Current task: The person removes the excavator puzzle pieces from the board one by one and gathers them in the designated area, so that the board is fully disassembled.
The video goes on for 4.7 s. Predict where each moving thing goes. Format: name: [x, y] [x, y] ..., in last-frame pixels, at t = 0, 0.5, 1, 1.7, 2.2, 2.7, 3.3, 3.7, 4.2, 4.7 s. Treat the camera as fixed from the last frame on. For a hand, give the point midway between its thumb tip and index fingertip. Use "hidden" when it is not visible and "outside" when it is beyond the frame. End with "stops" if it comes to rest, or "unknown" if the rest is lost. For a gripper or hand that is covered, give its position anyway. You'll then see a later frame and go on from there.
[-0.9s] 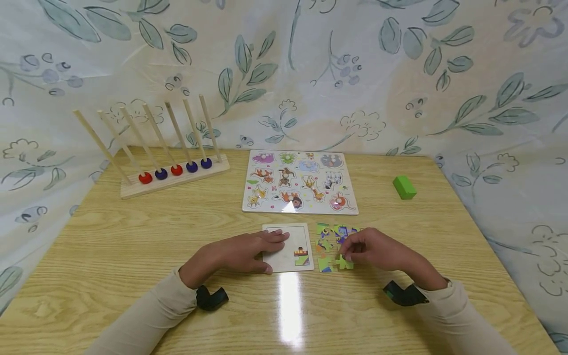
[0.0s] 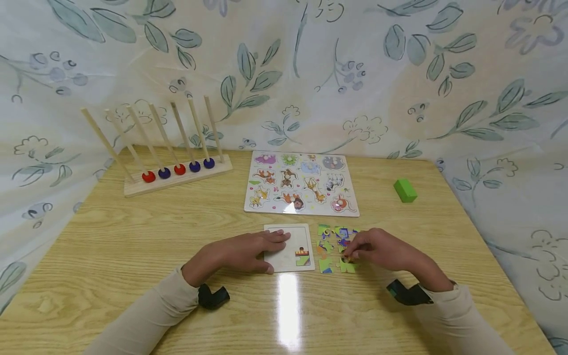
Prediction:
right hand: [352, 258] [345, 257] [317, 254] [306, 247] [303, 248] stops

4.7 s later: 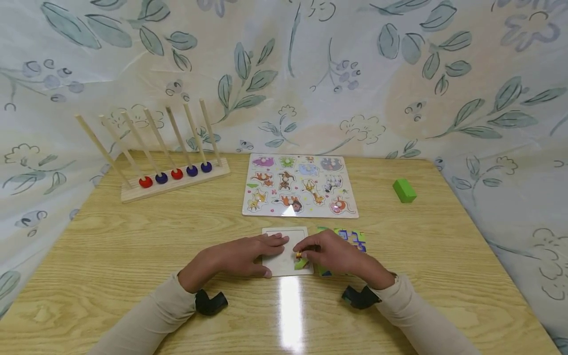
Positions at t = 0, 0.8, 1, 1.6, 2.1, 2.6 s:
green and orange corner jigsaw piece: [301, 260] [317, 253] [323, 253] [342, 254] [355, 260] [364, 265]
right hand: [301, 255] [319, 246] [325, 247] [344, 249] [357, 254] [366, 260]

